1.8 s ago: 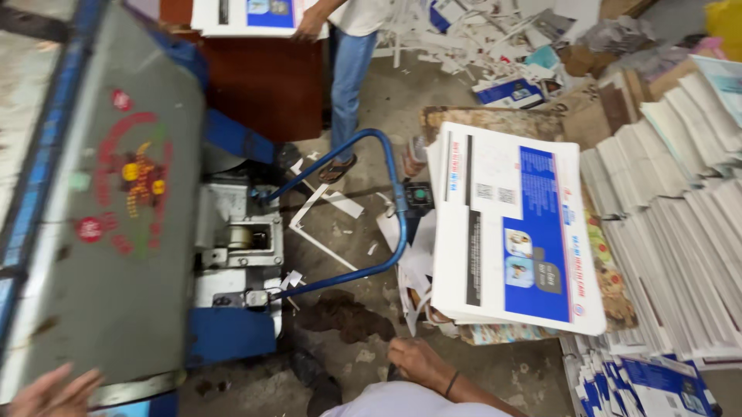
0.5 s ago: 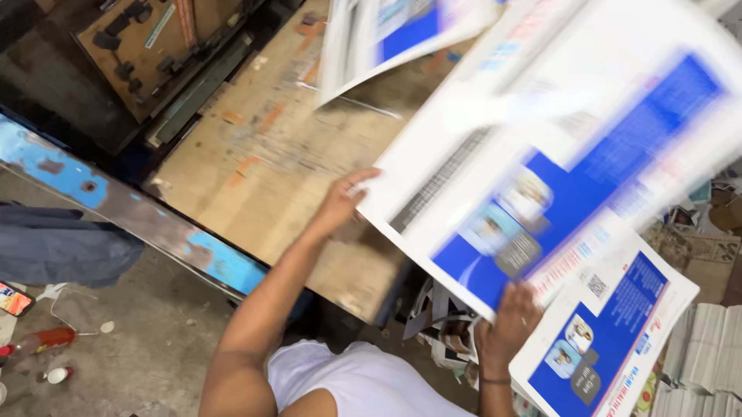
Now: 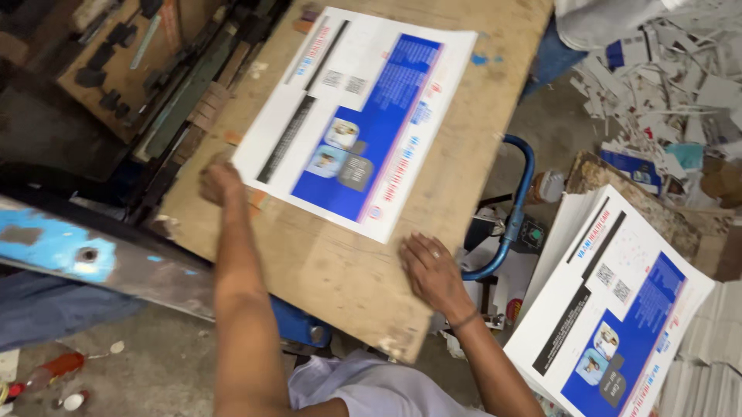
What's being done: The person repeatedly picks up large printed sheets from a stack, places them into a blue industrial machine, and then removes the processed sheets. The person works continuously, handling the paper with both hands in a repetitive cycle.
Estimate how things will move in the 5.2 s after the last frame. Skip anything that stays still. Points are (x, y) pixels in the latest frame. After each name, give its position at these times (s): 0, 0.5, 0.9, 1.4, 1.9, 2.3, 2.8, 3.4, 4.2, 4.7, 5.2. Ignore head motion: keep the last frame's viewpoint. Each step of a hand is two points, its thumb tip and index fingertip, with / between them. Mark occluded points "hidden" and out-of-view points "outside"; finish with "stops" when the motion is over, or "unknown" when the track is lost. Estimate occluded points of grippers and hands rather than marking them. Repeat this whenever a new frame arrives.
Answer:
blue and white printed sheet: (357, 122) hidden hidden hidden (384, 104) hidden hidden hidden hidden hidden hidden
blue and white printed sheet: (610, 310) (610, 310) (624, 329) (625, 324) (608, 200) (378, 134) (290, 95) (290, 95) (290, 95) hidden hidden
blue and white printed sheet: hidden hidden hidden hidden (615, 326) (615, 326) (615, 326) (611, 317) (654, 282) (387, 136) (291, 95)
left hand: (227, 170)/(222, 163) (99, 253)/(99, 245) (430, 292)/(441, 287) (558, 346)/(559, 314) (418, 247)/(430, 233) (258, 180)/(257, 173) (128, 190)/(126, 183) (445, 282)/(454, 271) (565, 334)/(585, 312) (271, 187)/(276, 179) (165, 181)/(170, 167)
right hand: (410, 263)/(405, 248) (454, 355)/(451, 346) (609, 407)/(604, 387) (541, 398)/(568, 378) (533, 357)/(563, 337) (412, 254)/(403, 227) (595, 283)/(591, 295) (659, 374)/(656, 360) (568, 391)/(609, 388) (427, 253)/(415, 226) (494, 291)/(497, 286)

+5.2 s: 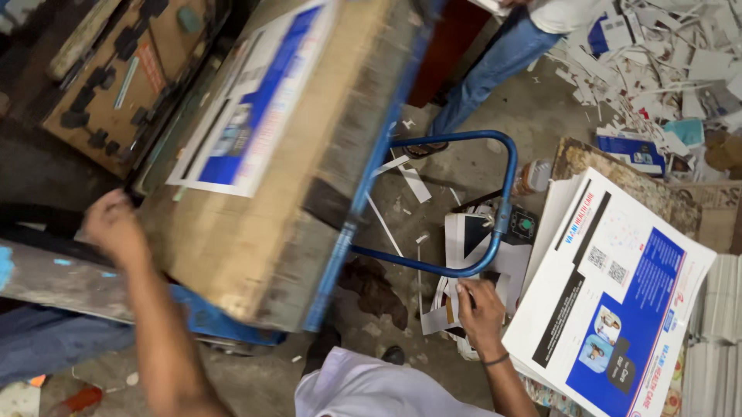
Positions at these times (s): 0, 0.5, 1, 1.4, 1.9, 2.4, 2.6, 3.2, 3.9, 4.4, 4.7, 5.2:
blue and white printed sheet: (612, 292) (612, 292) (616, 304) (647, 282) (364, 141) (272, 121) (272, 121) (272, 121) (272, 121) hidden hidden hidden
blue and white printed sheet: hidden hidden hidden (614, 301) (614, 301) (614, 301) (614, 301) (611, 283) (642, 261) (358, 135) (319, 116) hidden
left hand: (114, 207)/(118, 192) (307, 261)/(309, 244) (533, 339)/(521, 304) (550, 336)/(569, 305) (247, 195)/(255, 188) (149, 173)/(145, 167) (84, 253)/(78, 241) (490, 308)/(503, 294) (519, 320)/(536, 296) (245, 199)/(247, 189) (197, 180)/(188, 184) (127, 294)/(123, 277)
right hand: (459, 285)/(461, 280) (511, 377)/(499, 362) (545, 384)/(575, 360) (562, 389)/(600, 376) (408, 255)/(394, 228) (462, 288)/(464, 283) (451, 326)/(447, 317) (665, 364)/(694, 364) (558, 375)/(602, 365) (394, 248)/(380, 221) (457, 249)/(456, 247) (551, 268)/(574, 255)

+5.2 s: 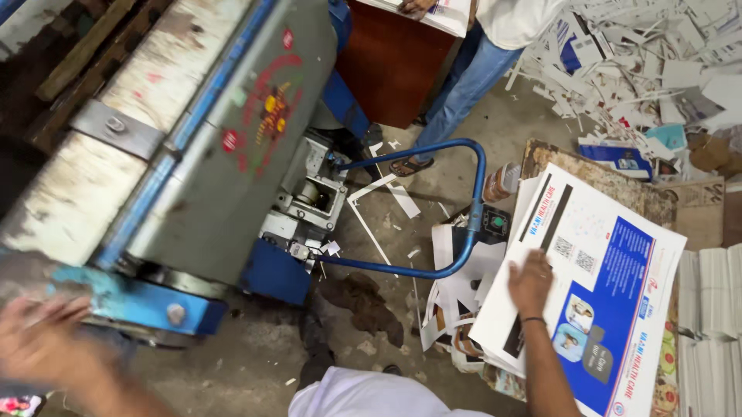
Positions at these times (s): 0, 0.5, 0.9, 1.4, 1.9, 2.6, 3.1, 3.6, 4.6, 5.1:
blue and white printed sheet: (580, 287) (591, 284) (566, 263) (463, 139) (288, 126) hidden hidden (241, 147) hidden hidden
blue and white printed sheet: hidden hidden (597, 284) (597, 284) (597, 284) (624, 298) (653, 347) (604, 331) (190, 60) (190, 60)
blue and white printed sheet: hidden hidden hidden hidden hidden hidden hidden (592, 309) (592, 309) (567, 271)
left hand: (53, 298)/(50, 281) (468, 299)/(473, 281) (532, 333)/(539, 299) (290, 210)/(293, 194) (167, 186)/(163, 194) (495, 298)/(477, 273) (490, 318)/(479, 291) (447, 296)/(459, 265) (102, 199)/(101, 194) (299, 255)/(301, 244)
right hand: (512, 261)/(535, 246) (634, 348)/(657, 343) (521, 374)/(548, 350) (457, 289)/(451, 256) (373, 245)/(369, 233) (639, 336)/(670, 353) (565, 340)/(601, 328) (521, 374)/(548, 344) (550, 289)/(554, 284) (601, 323)/(640, 321)

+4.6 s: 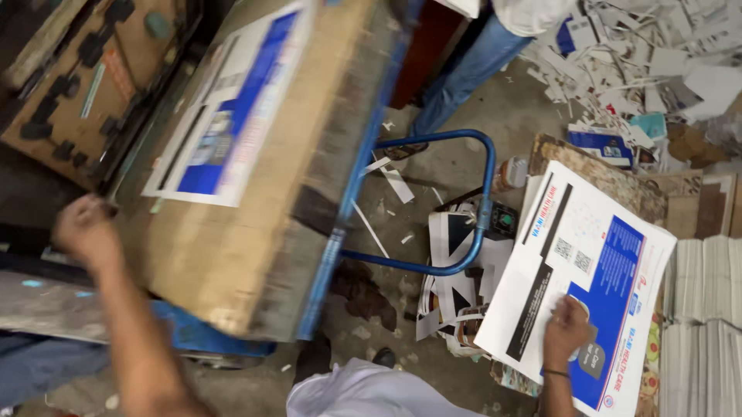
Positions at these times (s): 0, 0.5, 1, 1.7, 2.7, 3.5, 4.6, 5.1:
blue and white printed sheet: (577, 287) (565, 262) (571, 263) (483, 123) hidden hidden hidden hidden
blue and white printed sheet: hidden hidden hidden (579, 276) (579, 276) (606, 290) (300, 118) hidden
left hand: (95, 203)/(94, 198) (312, 263)/(314, 251) (503, 308)/(493, 278) (302, 204)/(305, 188) (53, 273)/(51, 258) (520, 316)/(521, 289) (184, 181)/(181, 178) (5, 291)/outside
right hand: (563, 295)/(568, 290) (606, 322)/(644, 320) (516, 359)/(538, 331) (457, 281)/(453, 249) (433, 318)/(433, 312) (507, 358)/(529, 333) (345, 237)/(341, 218) (421, 300)/(420, 294)

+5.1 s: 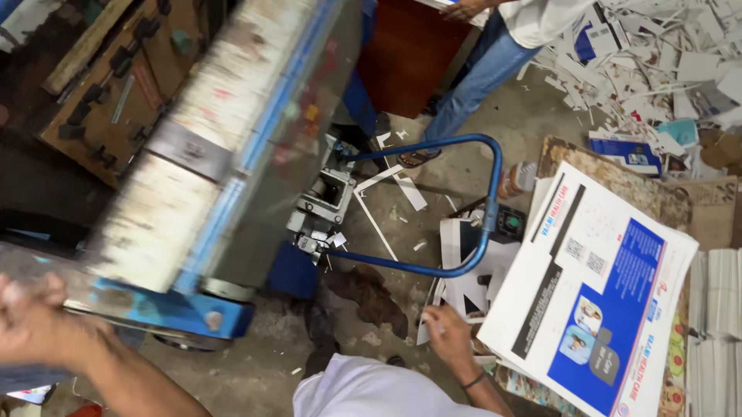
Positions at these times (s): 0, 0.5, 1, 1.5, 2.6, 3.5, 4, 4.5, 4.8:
blue and white printed sheet: (591, 290) (611, 305) (603, 284) (473, 147) hidden hidden (301, 44) hidden hidden
blue and white printed sheet: hidden hidden (606, 285) (606, 285) (605, 291) (603, 286) (449, 144) (306, 122) (235, 103)
left hand: (17, 290)/(12, 281) (441, 300)/(455, 291) (570, 346)/(574, 313) (315, 214)/(316, 200) (162, 286)/(154, 276) (568, 346)/(575, 313) (315, 208)/(318, 194) (192, 185)/(190, 179) (105, 231)/(93, 218)
right hand: (424, 316)/(424, 308) (649, 377)/(661, 355) (544, 388)/(573, 370) (476, 302)/(473, 267) (530, 267)/(542, 250) (544, 380)/(570, 363) (468, 290)/(458, 258) (393, 253)/(390, 238) (437, 293)/(435, 281)

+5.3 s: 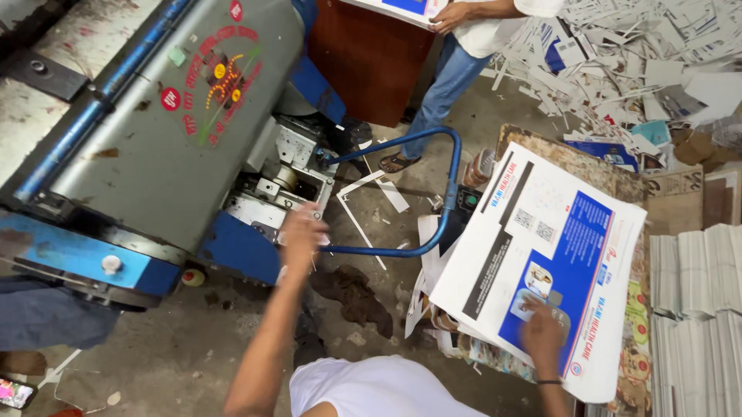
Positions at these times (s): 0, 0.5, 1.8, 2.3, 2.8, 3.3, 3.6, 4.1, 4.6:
blue and white printed sheet: (541, 264) (554, 270) (195, 89) stops
blue and white printed sheet: hidden hidden (491, 227) (535, 258) (549, 272) (510, 207) (356, 101) (245, 96) hidden
blue and white printed sheet: hidden hidden hidden hidden hidden (561, 266) (561, 266) (561, 266) (545, 253)
left hand: (310, 219)/(316, 209) (464, 286)/(458, 258) (86, 154)/(87, 149) (186, 213)/(182, 202) (441, 280)/(440, 260) (412, 254)/(423, 223) (250, 174)/(251, 159) (138, 156)/(133, 150) (71, 207)/(74, 196)
right hand: (533, 310)/(522, 298) (463, 339)/(482, 315) (390, 222)/(393, 218) (475, 256)/(474, 240) (539, 313)/(573, 303) (472, 325)/(499, 307) (399, 251)/(390, 216) (358, 205)/(358, 199) (479, 249)/(486, 247)

